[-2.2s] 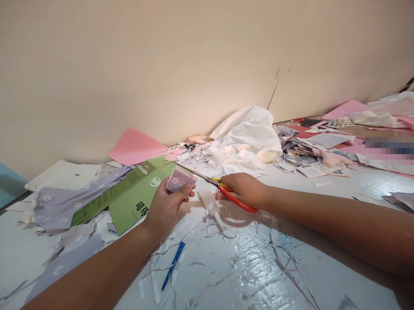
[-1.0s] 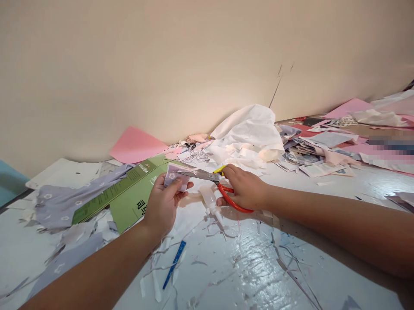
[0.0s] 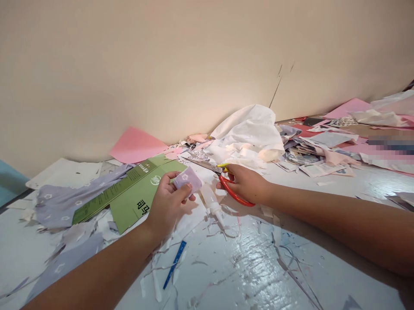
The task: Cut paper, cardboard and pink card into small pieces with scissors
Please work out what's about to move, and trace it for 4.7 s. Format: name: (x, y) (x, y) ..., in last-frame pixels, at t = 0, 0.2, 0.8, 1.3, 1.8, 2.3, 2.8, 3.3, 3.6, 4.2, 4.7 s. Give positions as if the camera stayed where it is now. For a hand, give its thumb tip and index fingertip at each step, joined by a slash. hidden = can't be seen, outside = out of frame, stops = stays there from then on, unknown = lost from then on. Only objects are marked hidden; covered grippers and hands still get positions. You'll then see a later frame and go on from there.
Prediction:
scissors with red and yellow handles: (219, 171) (221, 170) (220, 174) (232, 159) (227, 161) (229, 156) (237, 162) (262, 153) (238, 154) (228, 179) (228, 179)
small purple flower-patterned square: (188, 181) (199, 188) (208, 198) (212, 180) (184, 176) (193, 189) (196, 190) (196, 188) (191, 178) (185, 176) (182, 175)
left hand: (191, 183)/(183, 176) (201, 189)/(191, 182) (193, 181)/(194, 190) (192, 180)/(193, 183) (180, 179)/(182, 180) (187, 188)/(186, 189) (188, 189)/(186, 193) (189, 187)/(187, 190) (190, 179)/(186, 179) (185, 176)/(179, 175) (182, 175)/(177, 175)
right hand: (217, 185)/(227, 180) (214, 185)/(221, 180) (219, 197)/(223, 192) (220, 181)/(227, 179) (220, 171)/(221, 182) (232, 143)/(229, 174) (236, 151)/(235, 173) (257, 147)/(273, 164) (232, 165)/(240, 158) (228, 195)/(234, 182) (228, 193)/(236, 181)

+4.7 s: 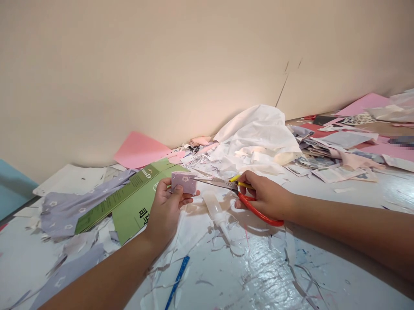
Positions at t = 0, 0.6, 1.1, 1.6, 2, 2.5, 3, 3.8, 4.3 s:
small purple flower-patterned square: (184, 183) (190, 187) (191, 189) (191, 189) (191, 189) (189, 187) (193, 188) stops
left hand: (184, 184)/(179, 183) (190, 187)/(187, 185) (190, 187)/(188, 186) (190, 187)/(188, 188) (189, 187)/(187, 187) (187, 186)/(184, 187) (191, 186)/(187, 188) stops

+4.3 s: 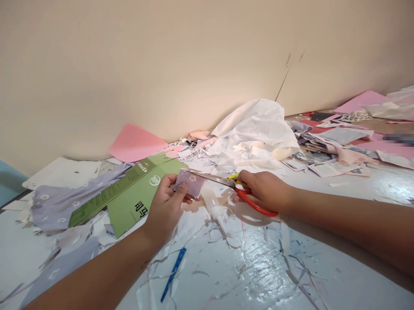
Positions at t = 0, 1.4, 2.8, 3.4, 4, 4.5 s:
scissors with red and yellow handles: (232, 183) (234, 173) (229, 183) stops
left hand: (190, 180)/(186, 182) (190, 184)/(188, 177) (196, 187)/(188, 179) stops
right hand: (236, 193)/(242, 186) (234, 188)/(233, 174) (231, 197)/(234, 187) (230, 199)/(236, 189) (230, 201)/(236, 191) (233, 200)/(238, 191)

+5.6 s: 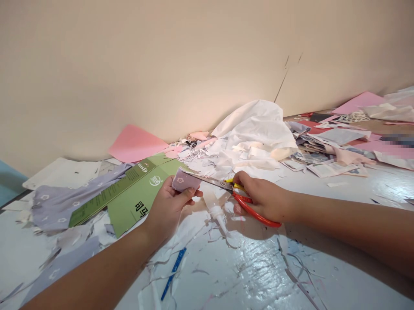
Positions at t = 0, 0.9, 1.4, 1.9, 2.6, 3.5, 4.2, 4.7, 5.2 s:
scissors with red and yellow handles: (230, 188) (229, 187) (230, 188) (228, 189) (228, 187) (233, 177) (231, 178) (231, 178) (227, 180)
small purple flower-patterned square: (186, 182) (189, 183) (190, 184) (190, 185) (193, 188) (195, 187) (217, 203) (224, 194) (197, 189)
left hand: (195, 186)/(190, 182) (197, 188)/(191, 184) (198, 190)/(193, 185) (199, 190)/(193, 185) (204, 192)/(196, 189) (202, 193)/(196, 189) (217, 215)/(208, 183) (205, 206)/(212, 191) (192, 185)/(192, 179)
right hand: (233, 207)/(236, 190) (232, 201)/(234, 192) (235, 197)/(238, 191) (234, 199)/(236, 191) (231, 201)/(231, 188) (233, 188)/(240, 182) (226, 205)/(226, 202) (228, 194)/(229, 191) (234, 195)/(230, 188)

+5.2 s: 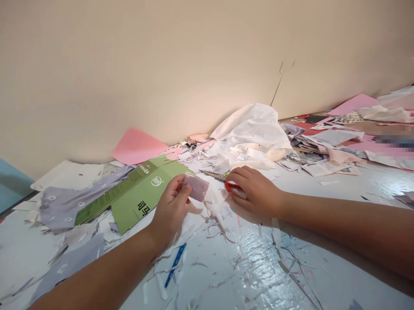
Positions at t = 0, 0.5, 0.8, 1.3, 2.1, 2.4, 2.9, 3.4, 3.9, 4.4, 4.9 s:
scissors with red and yellow handles: (224, 179) (227, 179) (226, 170) (225, 173) (234, 170) (225, 168) (229, 173) (226, 177) (223, 183) (225, 178) (225, 176)
small purple flower-patterned square: (196, 188) (192, 180) (189, 178) (215, 194) (217, 200) (193, 183) (194, 184) (193, 184) (189, 183) (182, 181) (186, 190)
left hand: (191, 184)/(192, 178) (194, 186)/(186, 176) (194, 186)/(184, 176) (216, 202)/(206, 182) (215, 200)/(215, 196) (198, 187)/(195, 183) (197, 187)/(195, 182) (196, 186)/(194, 182) (193, 186)/(191, 183) (187, 184)/(183, 179) (185, 193)/(188, 190)
right hand: (231, 193)/(227, 187) (237, 186)/(243, 184) (234, 178)/(238, 178) (222, 198)/(230, 180) (220, 201)/(231, 189) (226, 182)/(229, 178) (231, 205)/(221, 182) (229, 197)/(231, 185) (229, 206)/(227, 187) (227, 194)/(233, 188) (226, 191)/(233, 185)

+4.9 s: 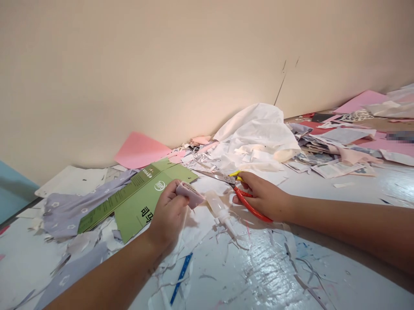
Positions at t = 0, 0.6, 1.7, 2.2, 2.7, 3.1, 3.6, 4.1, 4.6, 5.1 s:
scissors with red and yellow handles: (232, 180) (227, 189) (234, 171) (240, 178) stops
small purple flower-patterned square: (191, 195) (204, 211) (204, 211) (204, 211) (204, 211) (204, 211) (204, 211) (204, 211) (198, 213) (202, 214)
small translucent glue bottle: (219, 209) (219, 209) (219, 209) (219, 209) (233, 191) (284, 139) stops
left hand: (190, 199)/(193, 196) (200, 189)/(201, 190) (181, 176)/(178, 181) (188, 190)/(192, 191) (187, 191)/(191, 187) (187, 192)/(191, 188) (184, 187)/(189, 193) (191, 185)/(195, 184) (193, 193)/(198, 176) (192, 226)/(204, 212)
right hand: (233, 195)/(240, 189) (239, 205)/(236, 185) (243, 184)/(246, 172) (227, 214)/(217, 181) (233, 180)/(238, 162) (271, 135)/(275, 126) (268, 141)/(272, 121) (261, 139)/(264, 114) (215, 222)/(209, 220) (216, 219)/(211, 217)

